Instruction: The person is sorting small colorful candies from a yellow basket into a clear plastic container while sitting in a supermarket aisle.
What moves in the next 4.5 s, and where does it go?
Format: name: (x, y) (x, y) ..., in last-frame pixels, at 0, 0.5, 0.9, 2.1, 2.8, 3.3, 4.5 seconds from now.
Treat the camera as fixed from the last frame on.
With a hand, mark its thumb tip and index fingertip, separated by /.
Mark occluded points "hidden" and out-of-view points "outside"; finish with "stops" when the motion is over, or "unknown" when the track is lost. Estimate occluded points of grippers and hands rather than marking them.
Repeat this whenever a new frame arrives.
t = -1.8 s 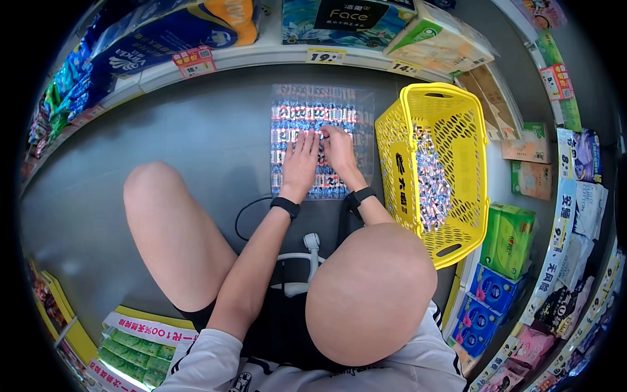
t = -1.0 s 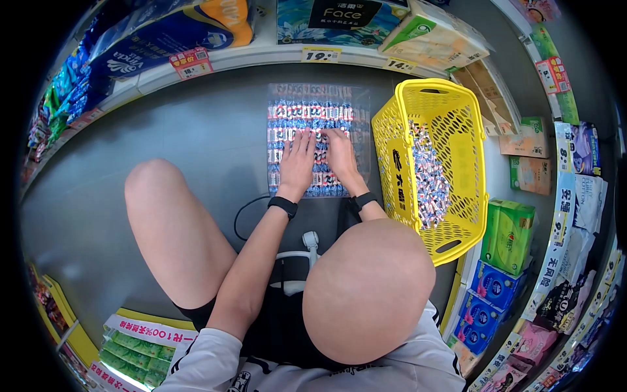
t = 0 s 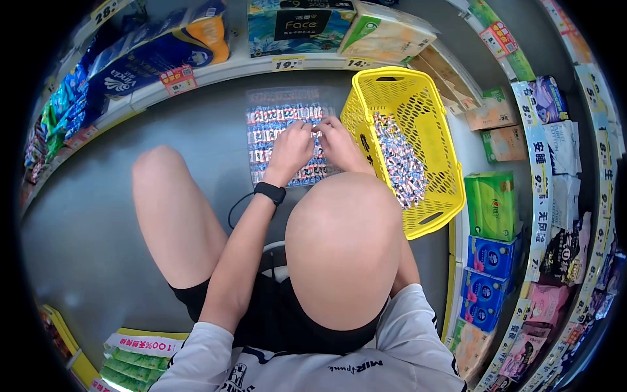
small blue-and-white wrapped candy: hidden hidden hidden hidden hidden (405, 175) (382, 143)
left hand: (311, 136)/(309, 129) (373, 153)/(364, 150) (410, 164)/(409, 159) (399, 170)/(395, 168) (397, 175)/(395, 172) (395, 170)/(398, 169) (381, 145)/(386, 133)
right hand: (323, 136)/(316, 128) (381, 153)/(380, 141) (414, 162)/(414, 153) (400, 179)/(398, 178) (399, 182)/(398, 180) (402, 184)/(398, 170) (380, 147)/(387, 140)

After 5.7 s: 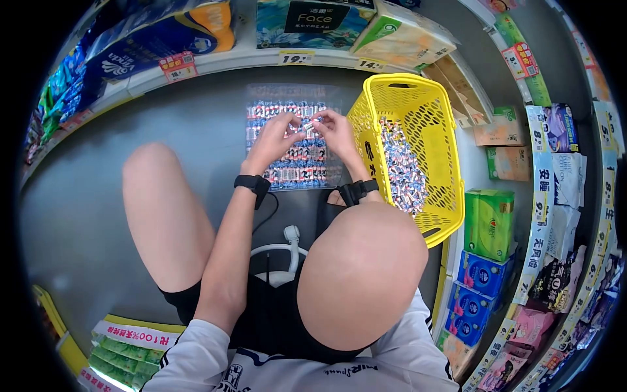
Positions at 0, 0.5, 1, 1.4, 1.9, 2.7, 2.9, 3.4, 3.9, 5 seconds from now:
left hand: (305, 131)/(298, 121) (280, 127)/(279, 123) (286, 148)/(295, 140) (296, 149)/(304, 143) (312, 143)/(319, 139) (379, 154)/(385, 149) (397, 157)/(397, 154) (397, 153)/(395, 152) (387, 153)/(390, 156) (393, 158)/(390, 157)
right hand: (311, 122)/(313, 116) (305, 127)/(302, 121) (301, 126)/(302, 113) (310, 118)/(309, 110) (340, 114)/(333, 110) (411, 145)/(410, 137) (410, 153)/(410, 144) (408, 160)/(406, 156) (400, 169)/(392, 159) (404, 178)/(397, 167)

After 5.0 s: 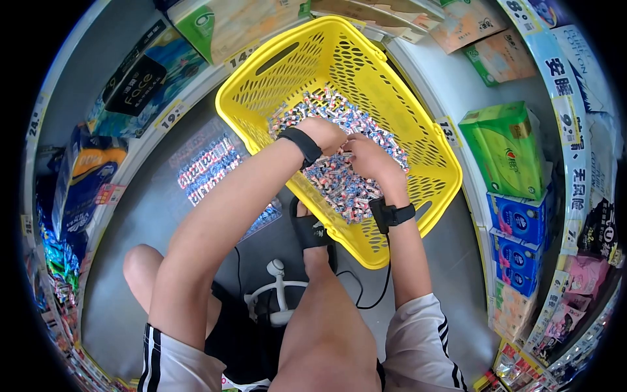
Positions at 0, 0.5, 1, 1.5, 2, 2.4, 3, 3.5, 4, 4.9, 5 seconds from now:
small blue-and-white wrapped candy: hidden hidden hidden (377, 150) (292, 158) (227, 181) (211, 196) (203, 205) hidden hidden hidden
left hand: (327, 145)/(325, 144) (345, 157)/(352, 150) (351, 153)/(358, 149) (345, 148)/(352, 149) (288, 167)/(278, 155) (225, 185)/(216, 173) (206, 200)/(202, 190) (190, 207)/(194, 201) (202, 214)/(200, 209) (199, 208)/(200, 195) (199, 202)/(201, 188)
right hand: (358, 157)/(344, 148) (379, 162)/(368, 151) (379, 161)/(365, 151) (368, 155)/(362, 150) (304, 158)/(301, 150) (237, 178)/(230, 168) (221, 189)/(217, 185) (211, 207)/(208, 206) (213, 223)/(210, 223) (205, 231)/(214, 226) (205, 223)/(214, 219)

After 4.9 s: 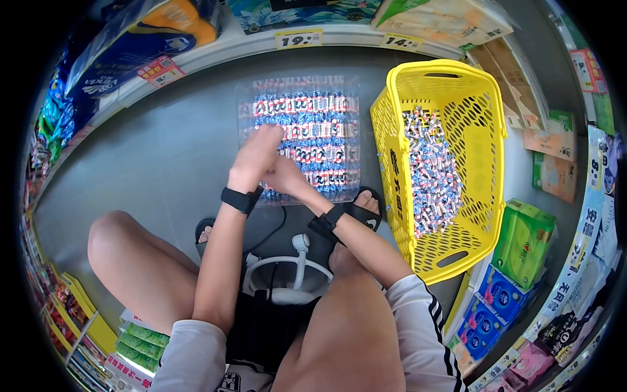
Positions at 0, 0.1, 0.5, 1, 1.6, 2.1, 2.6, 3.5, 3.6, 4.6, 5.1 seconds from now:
left hand: (269, 147)/(277, 135) (276, 142)/(286, 128) (292, 138)/(308, 122) (296, 145)/(310, 127) (299, 148)/(315, 126) (301, 153)/(315, 132) (306, 151)/(317, 133) (414, 196)/(421, 192) (426, 206)/(431, 201) (449, 195)/(447, 195) (444, 194)/(441, 192)
right hand: (258, 173)/(268, 173) (267, 166)/(275, 167) (318, 134)/(326, 133) (322, 133)/(323, 124) (321, 141)/(321, 131) (319, 143)/(322, 127) (321, 148)/(323, 128) (439, 194)/(440, 183) (450, 195)/(451, 185) (443, 209)/(441, 200) (438, 211)/(435, 197)

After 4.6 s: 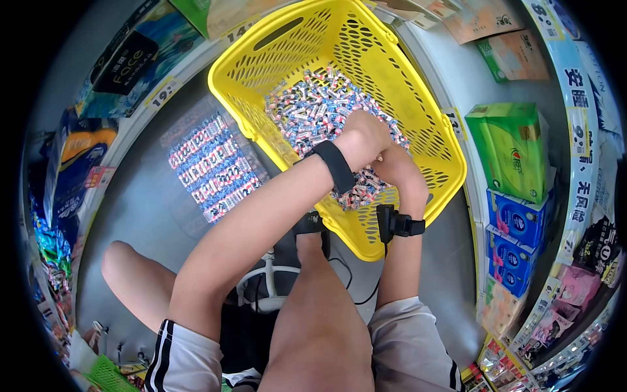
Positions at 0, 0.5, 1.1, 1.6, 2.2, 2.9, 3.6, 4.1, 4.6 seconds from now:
small blue-and-white wrapped candy: hidden hidden hidden hidden (358, 143) (247, 166) (207, 167) (211, 154) (214, 152)
left hand: (367, 143)/(366, 144) (373, 143)/(369, 142) (372, 143)/(371, 143) (376, 153)/(371, 150) (334, 153)/(342, 144) (239, 170)/(238, 154) (204, 169)/(203, 155) (203, 169)/(204, 150) (209, 171)/(213, 152)
right hand: (376, 160)/(372, 150) (378, 164)/(372, 149) (378, 160)/(375, 150) (390, 165)/(373, 151) (357, 162)/(349, 152) (251, 165)/(245, 156) (213, 168)/(219, 165) (222, 156)/(224, 158) (226, 168)/(226, 154)

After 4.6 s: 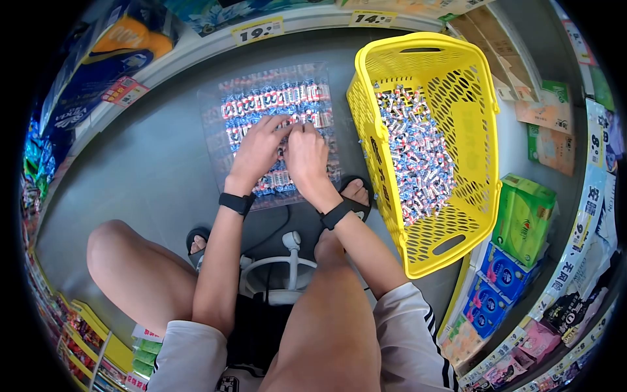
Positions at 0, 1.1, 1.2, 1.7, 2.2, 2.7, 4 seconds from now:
left hand: (276, 140)/(291, 121) (277, 135)/(290, 124) (277, 135)/(290, 124) (289, 122)/(293, 121) (369, 152)/(386, 150) (434, 180)/(461, 163) (435, 171)/(434, 169)
right hand: (293, 144)/(301, 129) (294, 147)/(299, 128) (294, 148)/(299, 129) (302, 149)/(300, 137) (389, 172)/(389, 168) (453, 178)/(455, 169) (418, 185)/(417, 174)

